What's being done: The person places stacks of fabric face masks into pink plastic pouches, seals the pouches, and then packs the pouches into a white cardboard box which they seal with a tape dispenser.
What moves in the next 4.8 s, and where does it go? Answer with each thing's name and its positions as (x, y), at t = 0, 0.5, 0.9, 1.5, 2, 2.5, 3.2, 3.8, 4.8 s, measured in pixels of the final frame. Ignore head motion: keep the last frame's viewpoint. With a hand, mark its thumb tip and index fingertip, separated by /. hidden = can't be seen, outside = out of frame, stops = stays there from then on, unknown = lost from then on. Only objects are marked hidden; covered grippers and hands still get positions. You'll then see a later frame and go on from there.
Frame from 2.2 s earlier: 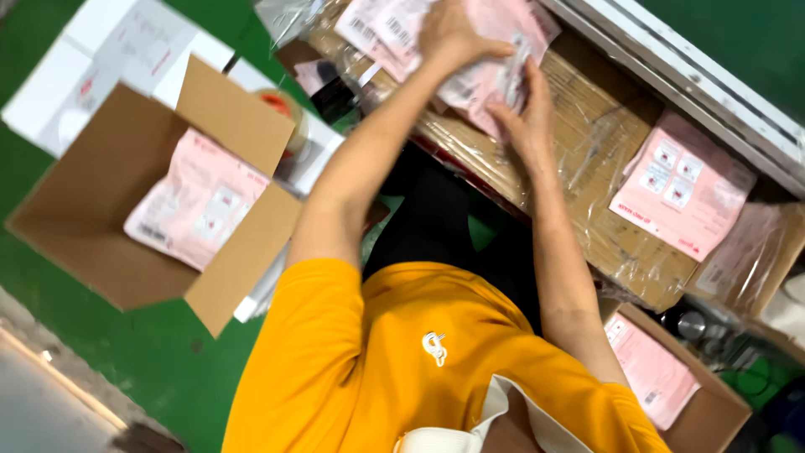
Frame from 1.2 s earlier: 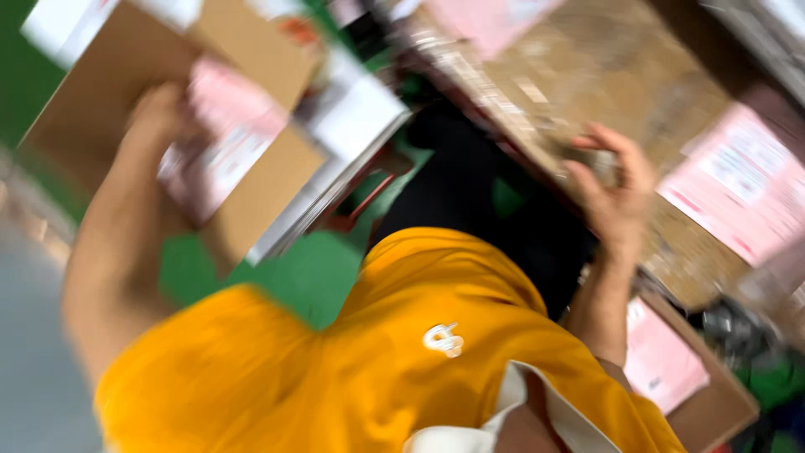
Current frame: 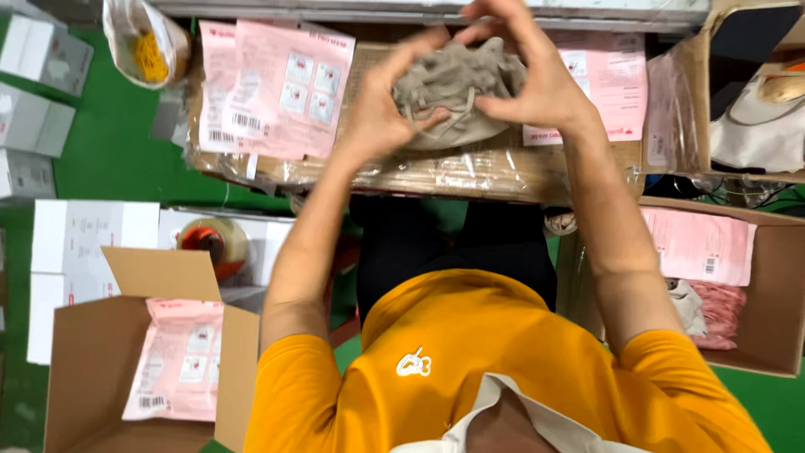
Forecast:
pink plastic pouch: (597, 86) (597, 86) (597, 86) (597, 86) (597, 86) (597, 86) (597, 86) (593, 69) (543, 116)
stack of beige fabric masks: (458, 91) (447, 139) (451, 150) (504, 147) (446, 102) (475, 158) (723, 159) (692, 166) (645, 99)
left hand: (453, 125)/(444, 38) (453, 172)/(403, 92) (449, 171)/(418, 100) (419, 198)/(396, 89) (450, 155)/(435, 101) (462, 165)/(483, 131) (572, 133)/(578, 124) (578, 128)/(579, 126) (609, 112)/(628, 21)
right hand: (478, 107)/(470, 25) (455, 171)/(465, 94) (450, 155)/(462, 112) (548, 125)/(540, 99) (474, 97)/(481, 72) (457, 160)/(490, 86) (670, 183)/(719, 157) (644, 179)/(690, 149) (624, 123)/(683, 84)

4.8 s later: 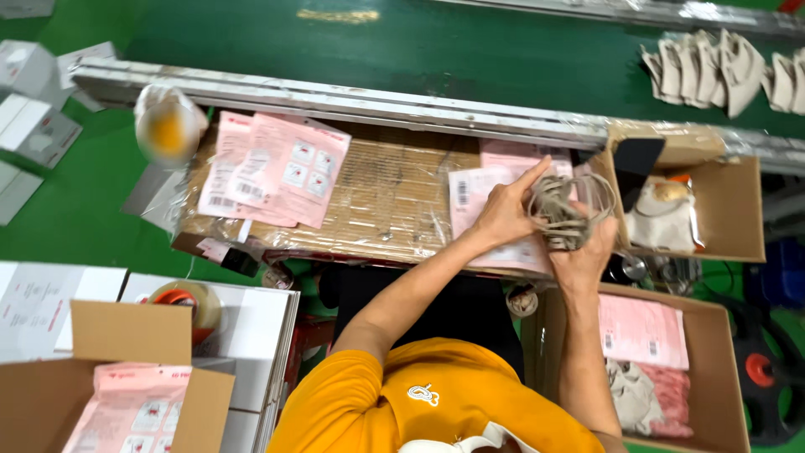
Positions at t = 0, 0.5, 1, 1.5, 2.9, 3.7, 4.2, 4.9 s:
pink plastic pouch: (493, 216) (490, 263) (469, 254) (464, 251) (323, 175) (311, 190) stops
stack of beige fabric masks: (704, 70) (704, 70) (704, 70) (704, 70) (733, 60) (419, 198) (424, 206) (465, 222)
left hand: (543, 221)/(546, 160) (514, 274)/(525, 195) (488, 240)/(485, 220) (480, 223)/(484, 219) (364, 209)/(353, 177) (427, 251)/(381, 173) (432, 258)/(391, 181) (387, 244)/(366, 176)
right hand: (553, 227)/(588, 202) (524, 265)/(524, 249) (514, 248)/(509, 227) (495, 228)/(498, 222) (651, 39)/(652, 51) (421, 247)/(435, 183) (419, 240)/(429, 206) (480, 214)/(489, 193)

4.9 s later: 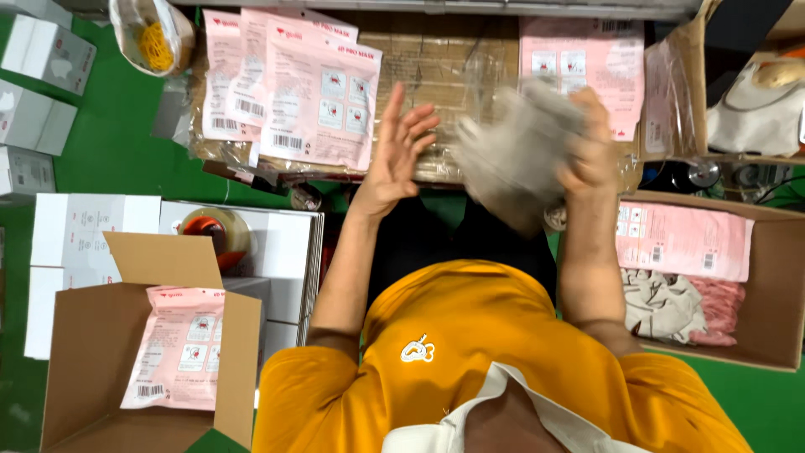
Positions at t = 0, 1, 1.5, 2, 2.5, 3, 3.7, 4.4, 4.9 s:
pink plastic pouch: (585, 69) (585, 69) (589, 97) (574, 102) (532, 72) (539, 102) (533, 166) (529, 152) (428, 88)
stack of beige fabric masks: (522, 151) (479, 158) (713, 154) (669, 169) (692, 105) (606, 130) hidden hidden hidden
left hand: (423, 176)/(392, 88) (469, 166)/(477, 126) (597, 137)/(606, 118) (604, 153)/(604, 145) (582, 91)/(582, 96) (583, 124)/(588, 40) (556, 153)/(559, 113) (571, 137)/(564, 125) (441, 95)/(425, 59)
right hand: (537, 127)/(551, 98) (465, 150)/(484, 90) (657, 176)/(682, 159) (619, 191)/(645, 167) (635, 125)/(675, 88) (610, 141)/(633, 114) (602, 144)/(594, 120) (589, 129)/(598, 137) (469, 79)/(469, 86)

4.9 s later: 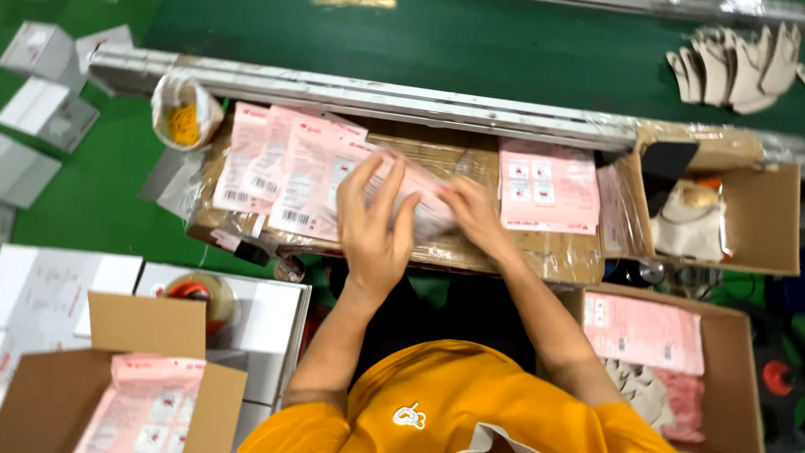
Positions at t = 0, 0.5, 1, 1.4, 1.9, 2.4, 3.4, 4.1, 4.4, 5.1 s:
pink plastic pouch: (409, 195) (367, 183) (376, 181) (360, 190) stops
pink plastic pouch: (548, 185) (548, 185) (548, 185) (548, 185) (548, 185) (548, 185) (548, 185) (548, 185) (548, 185) (530, 208)
stack of beige fabric masks: (732, 69) (732, 69) (771, 64) (479, 161) (446, 233) (443, 234) (479, 224) (474, 269) (539, 263) (616, 271)
left hand: (419, 203)/(409, 177) (408, 220)/(396, 194) (433, 208)/(424, 176) (476, 204)/(429, 99) (454, 264)/(411, 181) (446, 270)/(407, 189) (409, 224)/(450, 186) (466, 274)/(484, 248) (535, 248)/(539, 226) (565, 251)/(567, 243)
right hand: (442, 190)/(442, 195) (459, 114)/(483, 46) (709, 70)/(758, 42) (506, 173)/(484, 145) (442, 246)/(457, 186) (443, 243)/(455, 210) (497, 203)/(500, 184) (464, 255)/(496, 202) (522, 274)/(534, 251) (586, 282)/(601, 266)

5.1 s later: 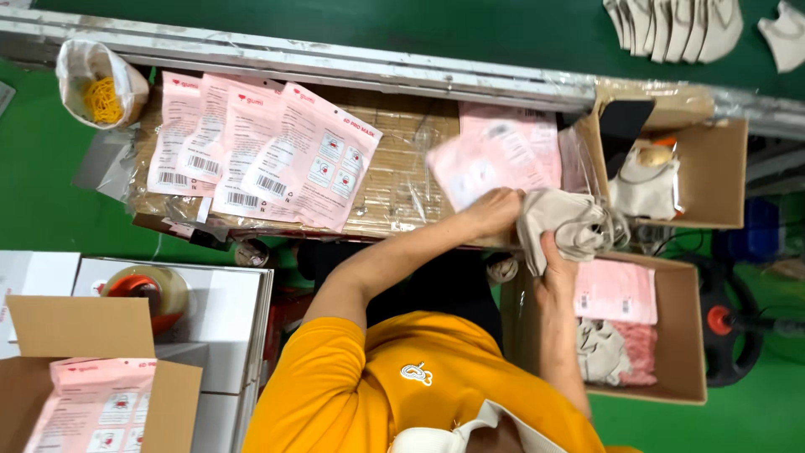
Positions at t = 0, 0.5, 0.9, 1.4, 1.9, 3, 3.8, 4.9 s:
pink plastic pouch: (243, 151) (243, 151) (243, 151) (243, 151) (243, 151) (343, 178) (343, 235) hidden
pink plastic pouch: (312, 156) (312, 156) (312, 156) (312, 156) (312, 156) (342, 153) (327, 215) hidden
pink plastic pouch: (484, 170) (483, 167) (498, 211) (515, 190) (497, 192) (346, 130) (308, 187) outside
stack of beige fabric masks: (566, 226) (552, 189) hidden hidden hidden hidden hidden hidden
left hand: (519, 211)/(521, 202) (538, 179)/(537, 135) (526, 238)/(548, 157) (515, 181)/(516, 168) (514, 174)/(503, 174) (354, 184)/(289, 132) (376, 239)/(287, 218) outside
right hand: (539, 239)/(552, 224) (549, 203)/(563, 181) (532, 226)/(541, 217) (545, 198)/(552, 171) (533, 172)/(539, 175) (389, 160)/(393, 130) (374, 214)/(374, 161) outside

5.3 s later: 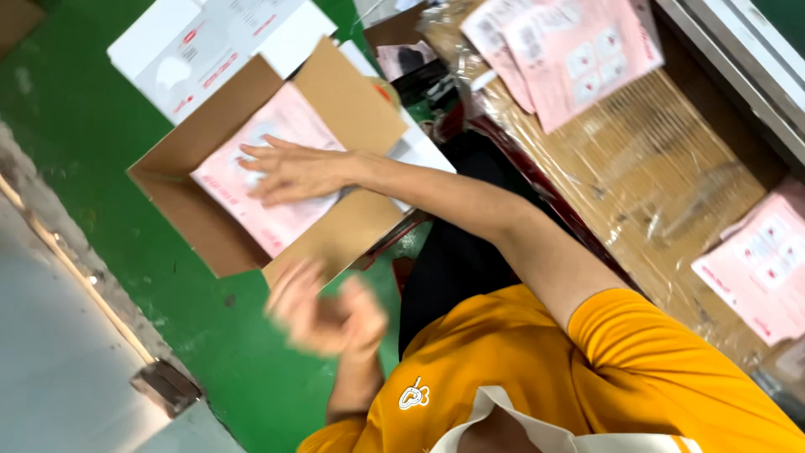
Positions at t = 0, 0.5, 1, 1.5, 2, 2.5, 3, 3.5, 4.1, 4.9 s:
pair of filled pink pouches: (572, 53) (542, 42) (533, 126) (298, 223) (283, 157) (345, 201) stops
stack of beige fabric masks: outside outside hidden hidden hidden hidden (785, 156) (637, 200) (626, 232) (632, 197)
left hand: (347, 268)/(309, 273) (556, 34)/outside (496, 184)/(437, 134) (215, 357)/(158, 367) (447, 325)/(426, 330) (599, 249)/(632, 245) (771, 260)/outside (649, 265)/(692, 161) (648, 265)/(703, 176) (655, 232)/(673, 153)
right hand: (279, 209)/(255, 195) (573, 76)/(597, 72) (548, 133)/(563, 87) (289, 212)/(243, 162) (284, 223)/(234, 191) unknown

